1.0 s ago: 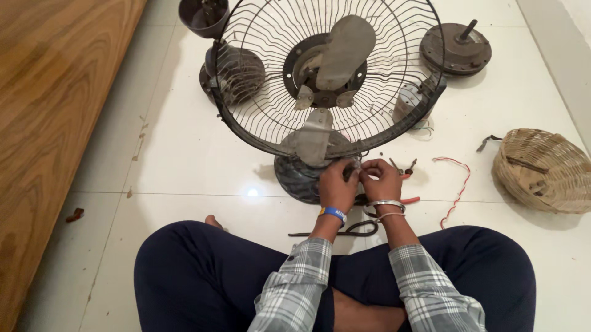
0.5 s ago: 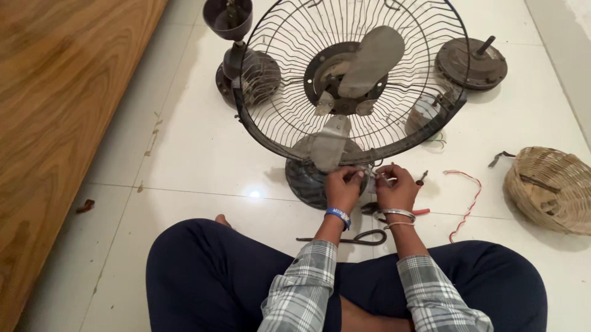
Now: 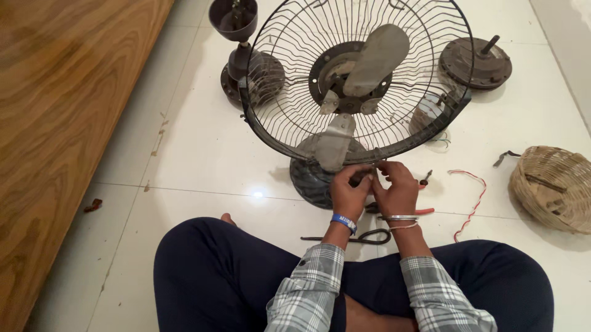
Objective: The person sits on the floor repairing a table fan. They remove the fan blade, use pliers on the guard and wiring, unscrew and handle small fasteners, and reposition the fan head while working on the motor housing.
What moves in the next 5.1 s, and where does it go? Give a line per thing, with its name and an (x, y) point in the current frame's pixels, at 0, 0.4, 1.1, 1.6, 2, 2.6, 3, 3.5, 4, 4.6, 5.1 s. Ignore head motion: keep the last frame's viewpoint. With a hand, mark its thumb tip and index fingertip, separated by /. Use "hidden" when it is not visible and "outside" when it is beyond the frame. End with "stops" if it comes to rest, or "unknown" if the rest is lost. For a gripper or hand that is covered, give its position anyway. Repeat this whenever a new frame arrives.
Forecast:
small grey fan switch with wires: (369, 172) (378, 175) (381, 183) (377, 186) (380, 184) (378, 176) (378, 176) (377, 180) (376, 180) (375, 178) (373, 174)
right hand: (370, 172)/(377, 162) (380, 166)/(378, 158) (382, 165)/(379, 166) (380, 168)/(375, 168) (381, 166)/(375, 168) (376, 172)/(375, 164) (381, 179)/(377, 171) (380, 174)/(379, 166) (377, 179)/(373, 171) (379, 176)/(382, 168) (376, 178)/(381, 179)

